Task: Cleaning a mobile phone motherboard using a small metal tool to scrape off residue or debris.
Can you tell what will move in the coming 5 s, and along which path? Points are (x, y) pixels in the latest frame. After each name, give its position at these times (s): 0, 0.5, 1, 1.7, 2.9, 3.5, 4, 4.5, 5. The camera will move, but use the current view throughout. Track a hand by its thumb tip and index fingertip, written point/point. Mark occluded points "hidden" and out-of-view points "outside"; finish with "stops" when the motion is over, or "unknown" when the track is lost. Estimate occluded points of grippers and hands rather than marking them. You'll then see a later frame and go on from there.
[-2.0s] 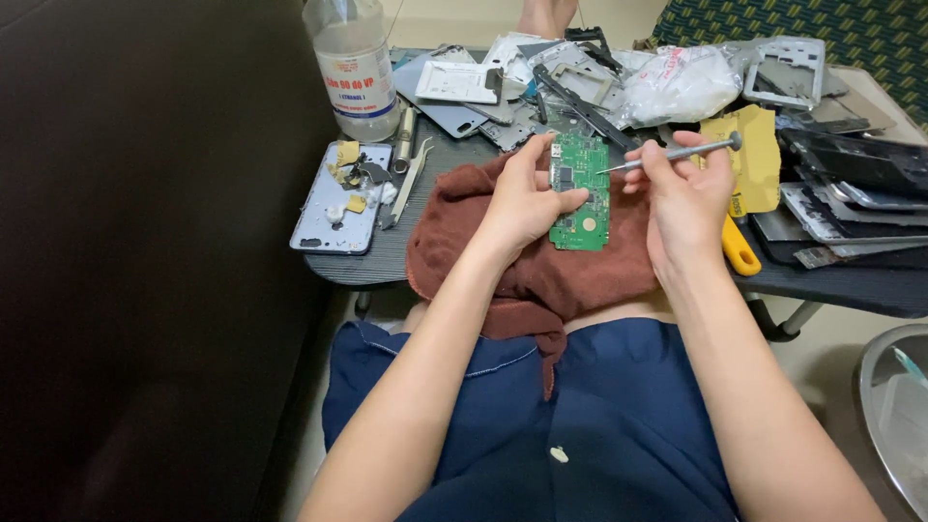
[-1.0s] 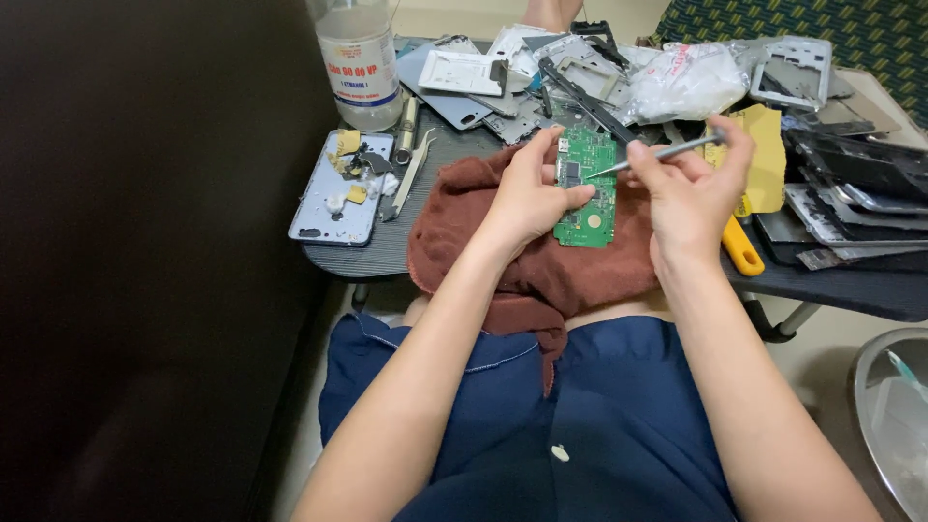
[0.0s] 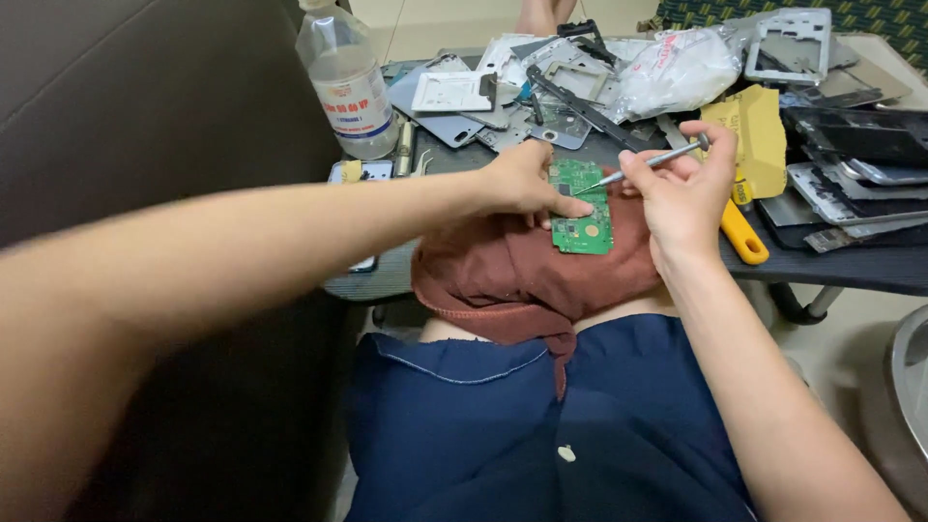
green phone circuit board: (580, 206) (560, 224) (560, 224) (555, 225) (547, 229) stops
small silver screwdriver: (642, 167) (630, 181) (629, 179) (620, 182) (619, 189) (627, 191) (629, 185) (622, 183) (646, 174)
left hand: (581, 210)/(551, 182) (483, 233)/(482, 210) (476, 234)/(477, 218) (573, 252)/(528, 184) (589, 296)/(547, 175) (583, 277)/(543, 176) (585, 280)/(537, 176) (581, 279)/(541, 179) (588, 283)/(531, 164)
right hand: (625, 152)/(687, 127) (614, 167)/(666, 141) (614, 167)/(665, 143) (618, 162)/(653, 142) (627, 157)/(646, 141) (630, 160)/(651, 145) (629, 158)/(656, 140) (621, 159)/(650, 140) (662, 147)/(687, 139)

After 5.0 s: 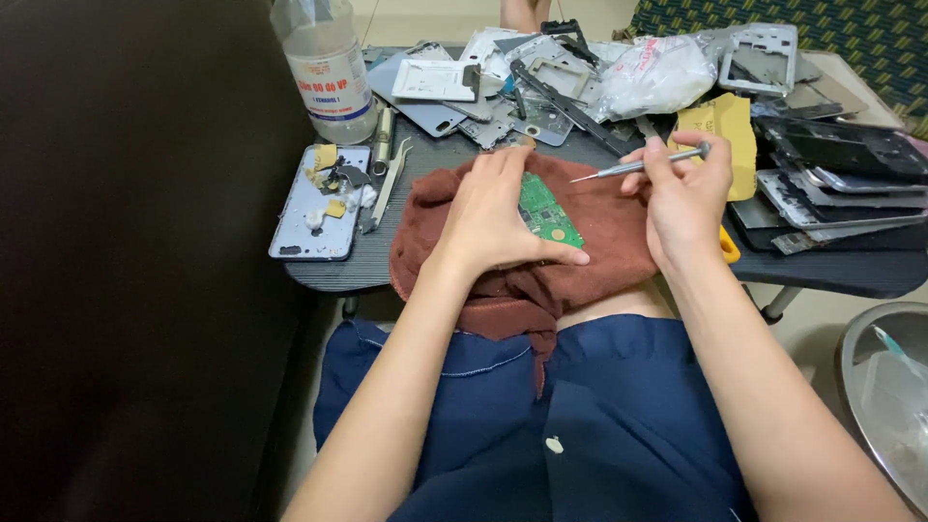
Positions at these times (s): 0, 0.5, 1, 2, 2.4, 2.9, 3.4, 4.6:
small silver screwdriver: (641, 165) (611, 175) (612, 174) (610, 168) (597, 174) (588, 179) (590, 175) (603, 169)
left hand: (583, 266)/(531, 149) (582, 264)/(530, 153) (582, 263)/(533, 152) (580, 260)/(524, 158) (580, 260)/(526, 159) (577, 263)/(525, 162) (584, 259)/(529, 162) (547, 221)/(529, 144)
right hand: (658, 138)/(681, 133) (614, 148)/(638, 135) (620, 147)/(643, 135) (618, 140)/(641, 127) (599, 149)/(619, 131) (585, 152)/(609, 137) (598, 148)/(621, 133) (618, 155)/(629, 144)

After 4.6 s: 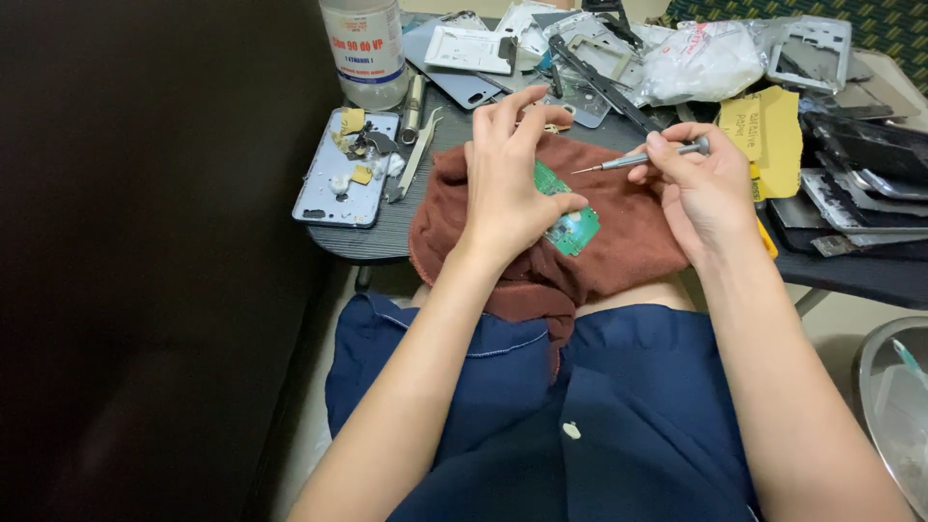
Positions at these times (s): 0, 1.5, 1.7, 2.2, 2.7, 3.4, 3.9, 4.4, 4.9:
green phone circuit board: (563, 210) (559, 191) (552, 196) stops
small silver screwdriver: (641, 158) (641, 168) (637, 177) (640, 175) (639, 174) (624, 182) (634, 172) (642, 176) (645, 177)
left hand: (578, 208)/(569, 124) (541, 141)/(519, 172) (528, 146)/(515, 189) stops
right hand: (658, 144)/(671, 134) (642, 133)/(687, 141) (645, 149)/(682, 157) (652, 154)/(674, 157) (653, 145)/(676, 156) (629, 144)/(661, 157) (589, 149)/(600, 169) (658, 96)/(639, 183) (646, 104)/(648, 187)

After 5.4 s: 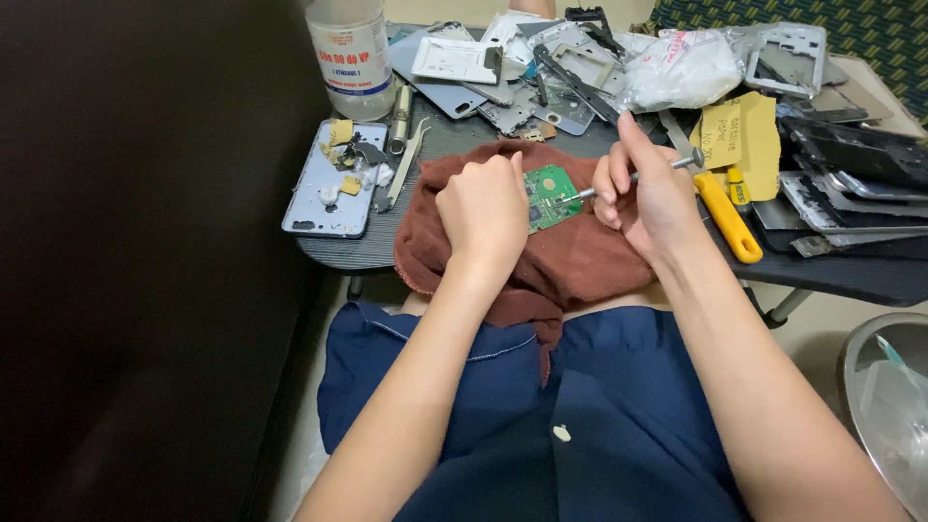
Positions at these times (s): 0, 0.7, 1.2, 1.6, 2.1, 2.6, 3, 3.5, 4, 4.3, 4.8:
small silver screwdriver: (626, 180) (627, 178) (624, 180) (638, 176) (625, 180) (642, 173) (624, 180) (649, 172) (634, 177) (634, 176) (626, 181)
right hand: (630, 110)/(627, 187) (639, 105)/(630, 184) (622, 112)/(621, 189) (650, 106)/(643, 185) (618, 110)/(623, 190) (645, 105)/(644, 182) (608, 115)/(618, 189) (640, 106)/(642, 181) (620, 110)/(626, 185) (620, 109)/(629, 185) (595, 121)/(610, 194)

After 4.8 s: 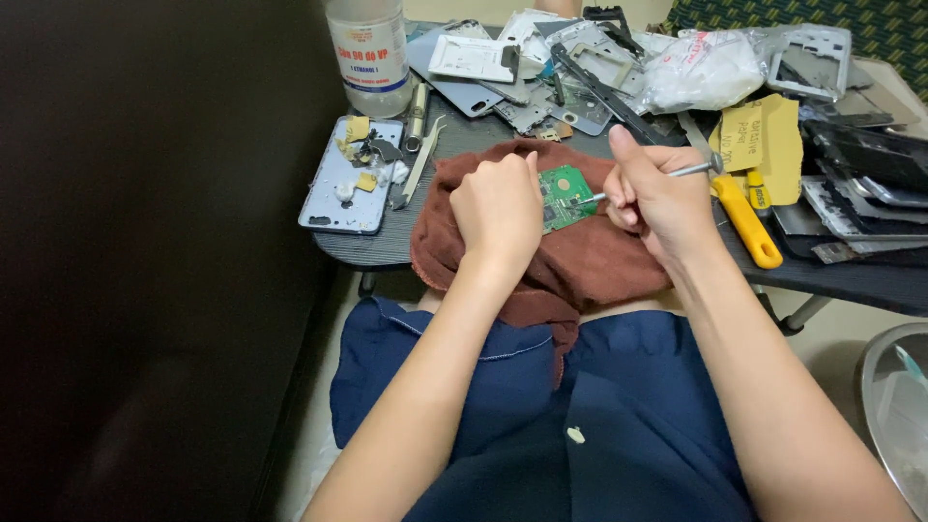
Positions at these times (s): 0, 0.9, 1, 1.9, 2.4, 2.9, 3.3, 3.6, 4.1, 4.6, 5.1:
small silver screwdriver: (644, 184) (660, 179) (647, 184) (657, 179) (640, 183) (636, 181) (640, 182) (663, 174) (643, 181) stops
right hand: (614, 123)/(627, 197) (645, 115)/(653, 190) (617, 126)/(631, 199) (656, 111)/(653, 189) (648, 114)/(623, 197) (672, 111)/(599, 183) (648, 115)/(607, 166) (688, 111)/(643, 160) (659, 112)/(622, 174) (658, 115)/(624, 179) (668, 112)/(633, 173)

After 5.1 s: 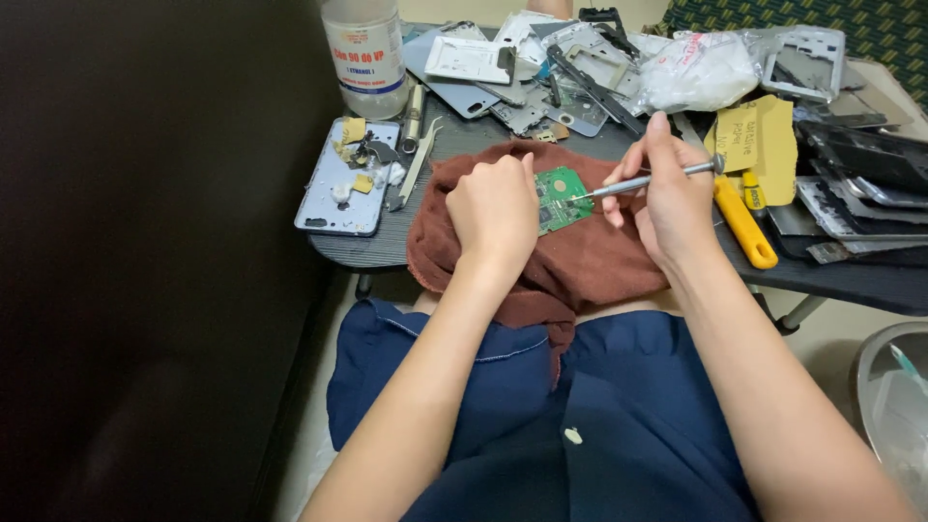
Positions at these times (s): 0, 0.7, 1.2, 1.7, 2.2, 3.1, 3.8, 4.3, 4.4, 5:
small silver screwdriver: (645, 181) (640, 181) (642, 183) (642, 182) (650, 182) (654, 180) (651, 179) (646, 188) (659, 184) (610, 124)
right hand: (664, 112)/(630, 173) (652, 115)/(624, 174) (656, 115)/(627, 176) (656, 116)/(628, 175) (672, 112)/(638, 172) (673, 114)/(640, 168) (670, 113)/(637, 170) (653, 120)/(622, 181) (678, 117)/(635, 174) (612, 25)/(607, 100)

